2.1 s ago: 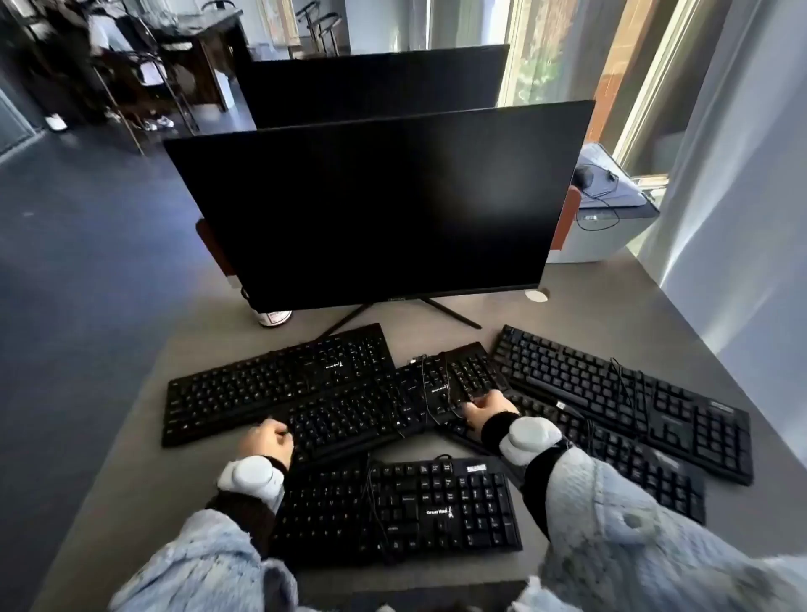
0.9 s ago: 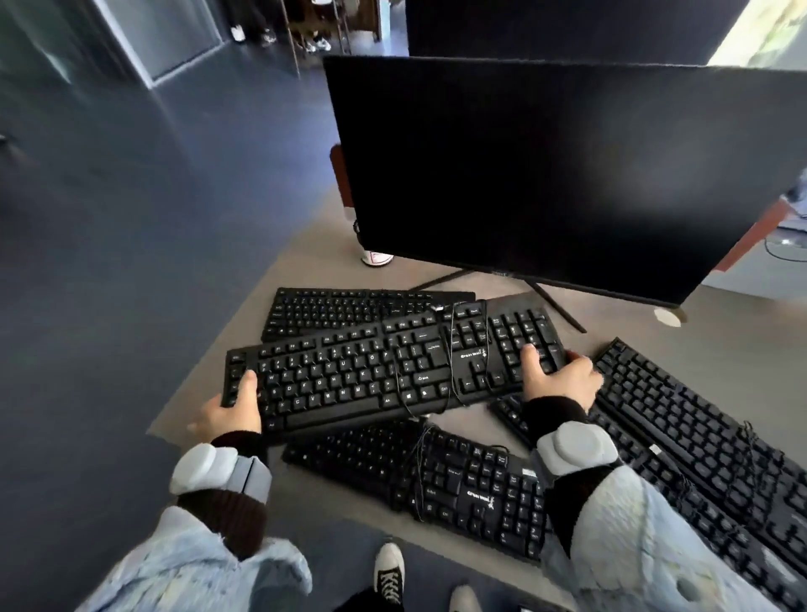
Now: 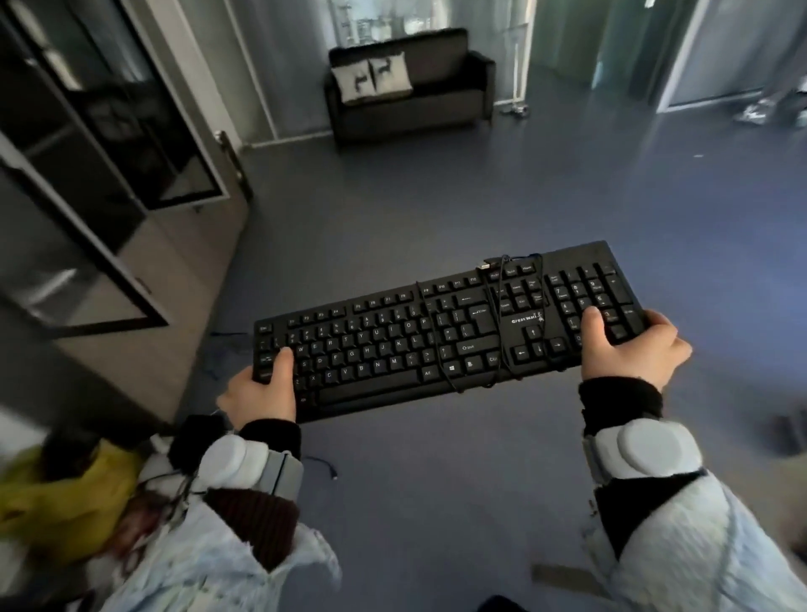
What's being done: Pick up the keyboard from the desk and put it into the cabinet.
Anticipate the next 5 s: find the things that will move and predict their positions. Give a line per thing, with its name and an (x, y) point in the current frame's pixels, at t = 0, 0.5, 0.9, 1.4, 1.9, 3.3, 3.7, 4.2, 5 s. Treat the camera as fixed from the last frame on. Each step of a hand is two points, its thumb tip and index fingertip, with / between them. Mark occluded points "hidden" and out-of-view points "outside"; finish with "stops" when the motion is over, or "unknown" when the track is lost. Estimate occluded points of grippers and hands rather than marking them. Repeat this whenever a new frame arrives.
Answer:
black keyboard with wrapped cable: (448, 331) (358, 201) (288, 173) (186, 132) (60, 121) outside outside hidden hidden
left hand: (281, 349)/(279, 371) (259, 231)/(245, 265) (214, 199)/(210, 227) (120, 155)/(113, 178) outside outside (94, 172)/(109, 178) (262, 223)/(261, 221) (521, 512)/(517, 518)
right hand: (592, 306)/(644, 313) (427, 159)/(464, 160) (335, 138)/(364, 136) (227, 108)/(248, 107) (97, 102)/(114, 104) (17, 129)/(18, 131) (81, 151)/(87, 156) (218, 210)/(217, 221) (372, 548)/(360, 568)

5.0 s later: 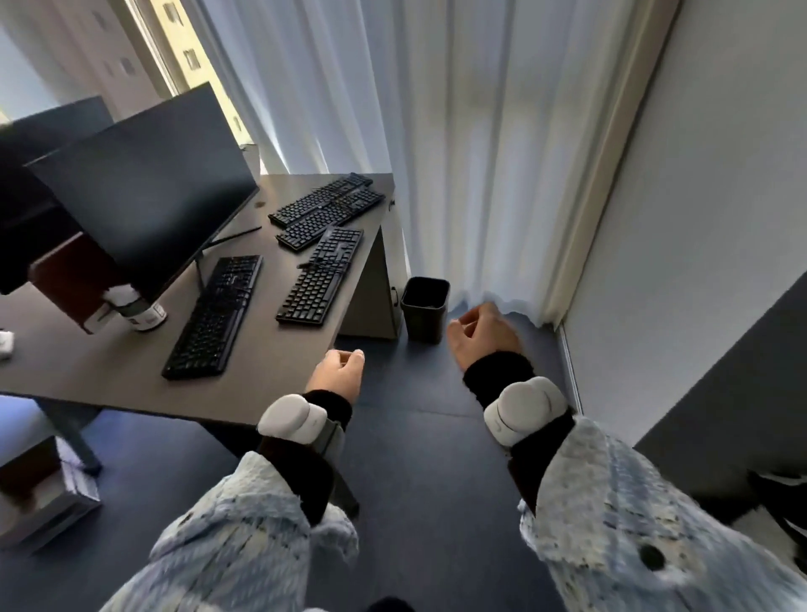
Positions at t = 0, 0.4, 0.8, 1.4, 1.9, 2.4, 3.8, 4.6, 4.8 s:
black Great Wall keyboard with white sticker: (320, 275) (320, 275) (323, 277) (330, 268) (326, 219) (333, 216) (250, 406) hidden hidden
black keyboard with grey label: (330, 218) (330, 218) (330, 218) (330, 218) (330, 218) (348, 226) (296, 419) hidden hidden
left hand: (356, 350)/(359, 366) (325, 299)/(321, 316) (293, 298)/(286, 321) (282, 290)/(283, 312) (275, 226)/(269, 237) (287, 222)/(288, 221) (291, 571)/outside unknown
right hand: (452, 318)/(462, 323) (394, 235)/(405, 238) (355, 217)/(367, 218) (346, 226)/(356, 224) (361, 184)/(371, 181) (372, 186)/(376, 189) (182, 331)/(151, 320) unknown

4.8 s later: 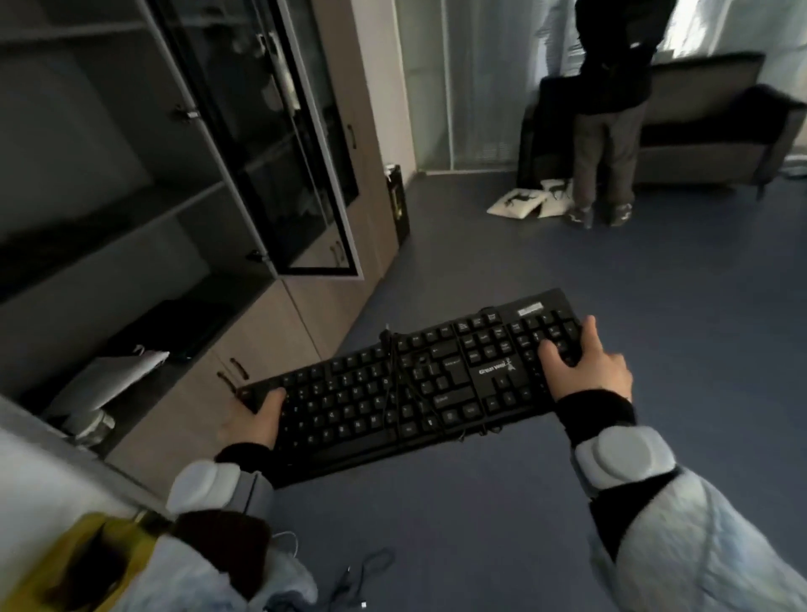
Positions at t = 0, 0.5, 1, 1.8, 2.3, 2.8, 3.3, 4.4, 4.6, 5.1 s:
black Great Wall keyboard with white sticker: (414, 385) (306, 262) (140, 239) (16, 242) (31, 206) (31, 206) hidden hidden hidden hidden
black keyboard with grey label: (422, 439) (323, 282) (165, 254) (97, 225) (54, 207) (54, 207) hidden hidden hidden hidden
left hand: (279, 385)/(256, 396) (202, 287)/(189, 314) (22, 260)/(13, 286) outside outside (113, 317)/(176, 312) outside/(326, 590) unknown
right hand: (545, 337)/(589, 310) (367, 209)/(385, 193) (205, 194)/(224, 180) (76, 207)/(96, 192) (71, 177)/(71, 179) (132, 285)/(162, 279) outside/(229, 568) unknown

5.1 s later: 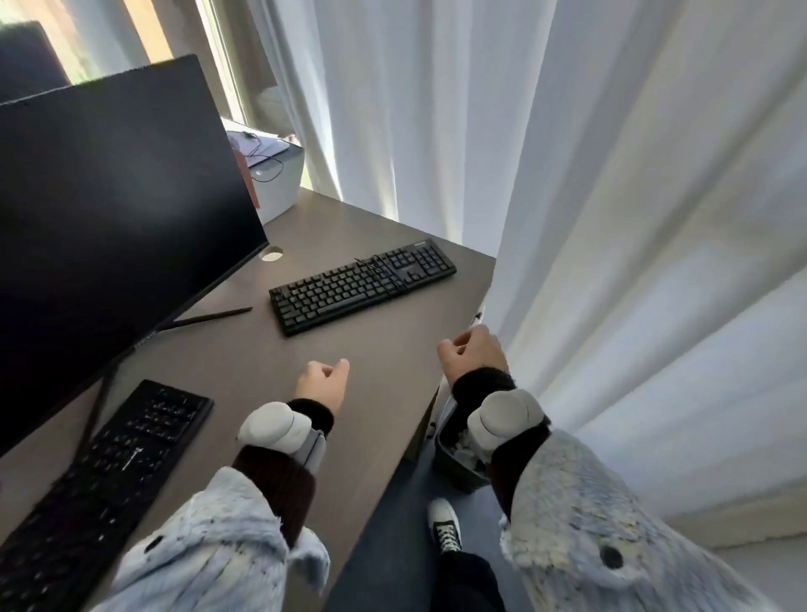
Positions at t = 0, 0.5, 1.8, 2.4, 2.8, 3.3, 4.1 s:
black Philips keyboard: (363, 285) (366, 282) (68, 518) (64, 549) (16, 597) outside hidden
slim black keyboard with white logo: (101, 492) (101, 492) (101, 492) (140, 575) (116, 610) outside hidden
left hand: (341, 360)/(342, 380) (307, 298)/(275, 312) outside outside outside unknown
right hand: (444, 338)/(454, 343) (426, 262)/(445, 252) (170, 386)/(190, 372) (171, 404)/(177, 387) (135, 405)/(135, 381) outside unknown

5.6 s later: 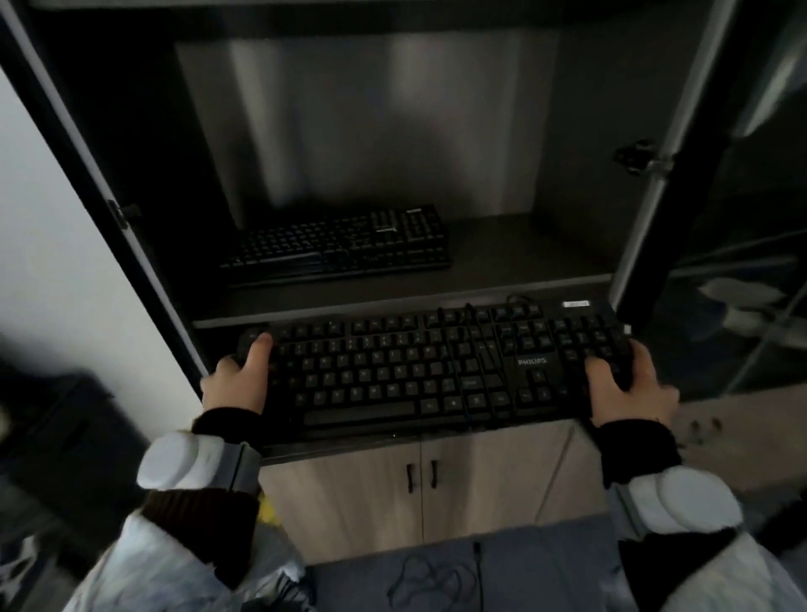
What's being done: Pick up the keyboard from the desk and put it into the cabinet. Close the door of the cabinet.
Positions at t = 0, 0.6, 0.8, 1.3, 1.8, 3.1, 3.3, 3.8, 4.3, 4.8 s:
black Philips keyboard: (435, 368) (352, 224) (348, 225) (349, 217) (364, 205) stops
slim black keyboard with white logo: (435, 432) (352, 260) (346, 253) (346, 239) stops
black-framed glass cabinet door: (63, 290) hidden hidden hidden hidden outside (41, 270) (240, 206) stops
black-framed glass cabinet door: (731, 202) (731, 202) (731, 202) (731, 202) (731, 202) (731, 202) (731, 202) (731, 202) outside outside
left hand: (258, 331)/(245, 359) (211, 198)/(201, 231) (229, 206)/(219, 234) (245, 199)/(231, 215) (246, 195)/(231, 195) outside (9, 490)/(2, 508) (638, 316)/(588, 346) (800, 319)/outside (649, 311)/(629, 317)
right hand: (592, 352)/(629, 334) (443, 209)/(471, 193) (424, 208)/(453, 193) (423, 203)/(447, 192) (424, 198)/(451, 182) (295, 388)/(316, 377) (352, 401)/(373, 389) outside outside outside

